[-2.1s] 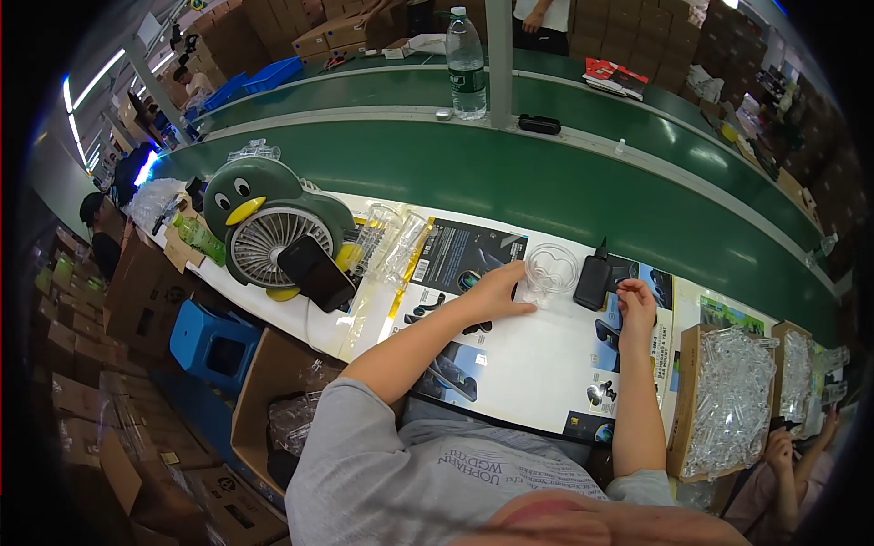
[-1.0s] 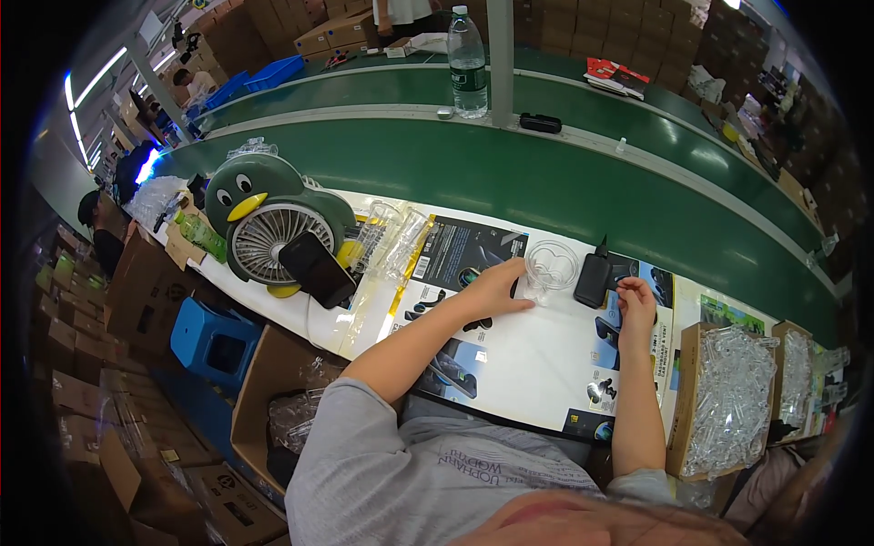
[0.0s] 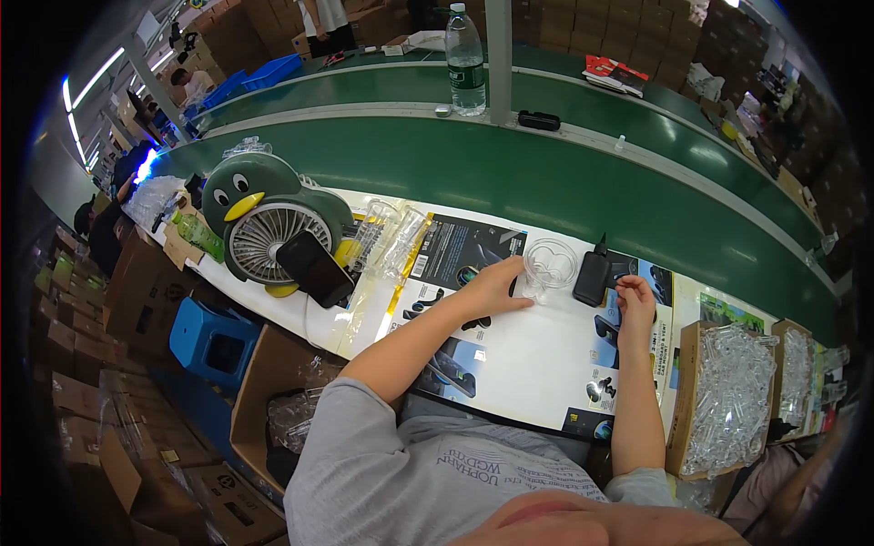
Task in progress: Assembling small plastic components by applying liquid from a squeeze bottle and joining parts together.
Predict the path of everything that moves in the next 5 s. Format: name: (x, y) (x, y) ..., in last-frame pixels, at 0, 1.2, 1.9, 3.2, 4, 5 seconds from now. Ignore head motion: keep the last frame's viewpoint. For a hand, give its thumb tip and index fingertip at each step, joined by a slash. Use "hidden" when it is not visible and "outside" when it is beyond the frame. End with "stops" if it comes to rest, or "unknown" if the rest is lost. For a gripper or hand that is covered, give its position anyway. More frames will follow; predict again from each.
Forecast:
left hand: (528, 304)/(534, 265) (318, 297)/(308, 297) (330, 280)/(311, 271) (314, 260)/(309, 258) (306, 282)/(305, 270) (507, 232)/(507, 229)

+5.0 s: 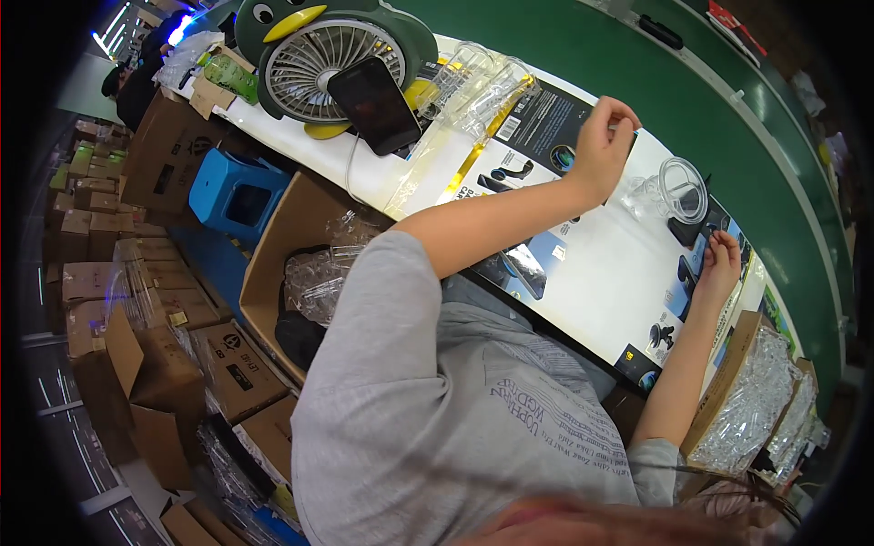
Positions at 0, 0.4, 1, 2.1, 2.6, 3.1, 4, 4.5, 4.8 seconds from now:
left hand: (630, 125)/(631, 123) (637, 162)/(638, 152) (633, 164)/(635, 151) (633, 165)/(633, 149) (633, 165)/(634, 151) (634, 165)/(634, 151) (635, 165)/(635, 160) stops

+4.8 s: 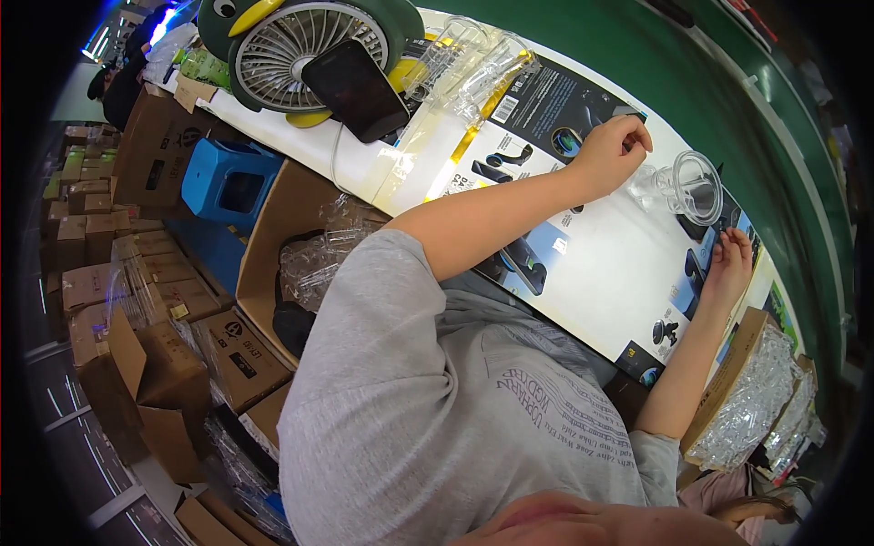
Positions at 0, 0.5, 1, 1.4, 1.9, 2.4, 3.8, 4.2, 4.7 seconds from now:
left hand: (642, 151)/(643, 151) (629, 99)/(630, 84) (374, 117)/(371, 109) (358, 126)/(324, 113) (373, 125)/(329, 110) (379, 114)/(345, 100) (367, 123)/(350, 100) (383, 111)/(349, 96) (361, 122)/(348, 106)

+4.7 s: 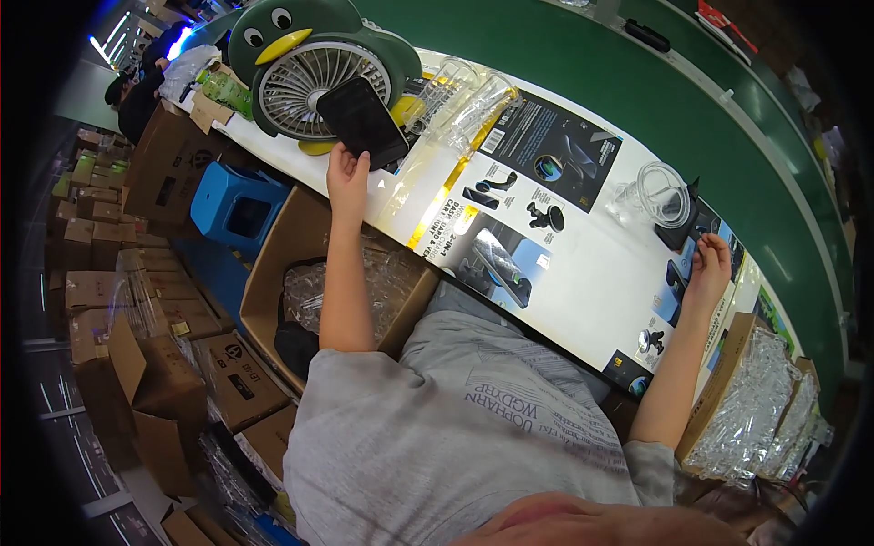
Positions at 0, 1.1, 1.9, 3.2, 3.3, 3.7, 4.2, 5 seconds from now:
clear plastic cylindrical housing: hidden hidden hidden (355, 265) (356, 268) (465, 241) (560, 188) (595, 209)
left hand: (367, 152)/(356, 137) (367, 127)/(340, 128) (381, 282)/(370, 241) (353, 272)/(349, 251) (343, 282)/(343, 261) (404, 247)/(425, 219) (540, 165)/(561, 147) (563, 223)/(591, 199)

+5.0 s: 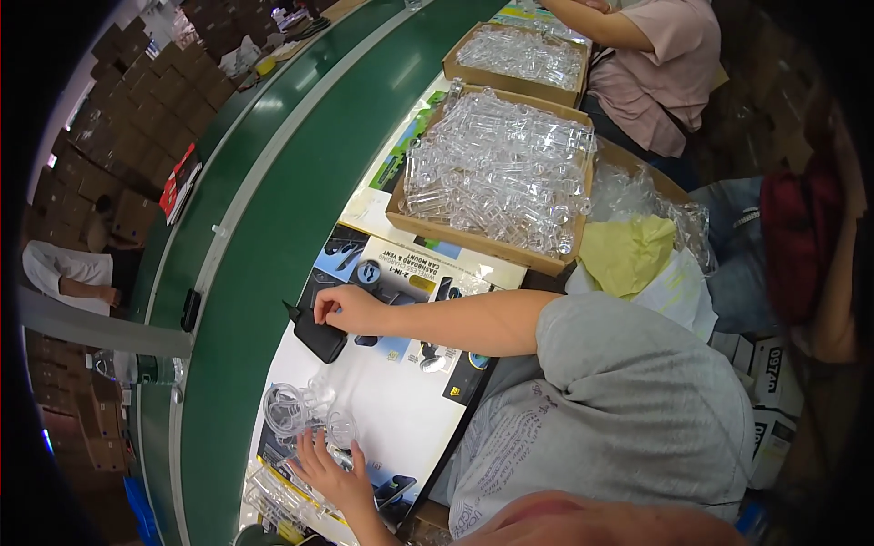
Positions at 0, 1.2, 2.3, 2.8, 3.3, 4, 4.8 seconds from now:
clear plastic cylindrical housing: (325, 434) (308, 450) stops
left hand: (346, 448)/(320, 433) (413, 426)/(417, 416) (384, 393)/(384, 403) (375, 389)/(375, 405) (377, 388)/(377, 406) (392, 396)/(392, 409) (378, 402)/(390, 410)
right hand: (330, 319)/(324, 320) (330, 293)/(322, 295) (318, 300)/(312, 301) (316, 297)/(311, 298) (320, 296)/(314, 297) (323, 307)/(316, 308) (327, 315)/(318, 315)

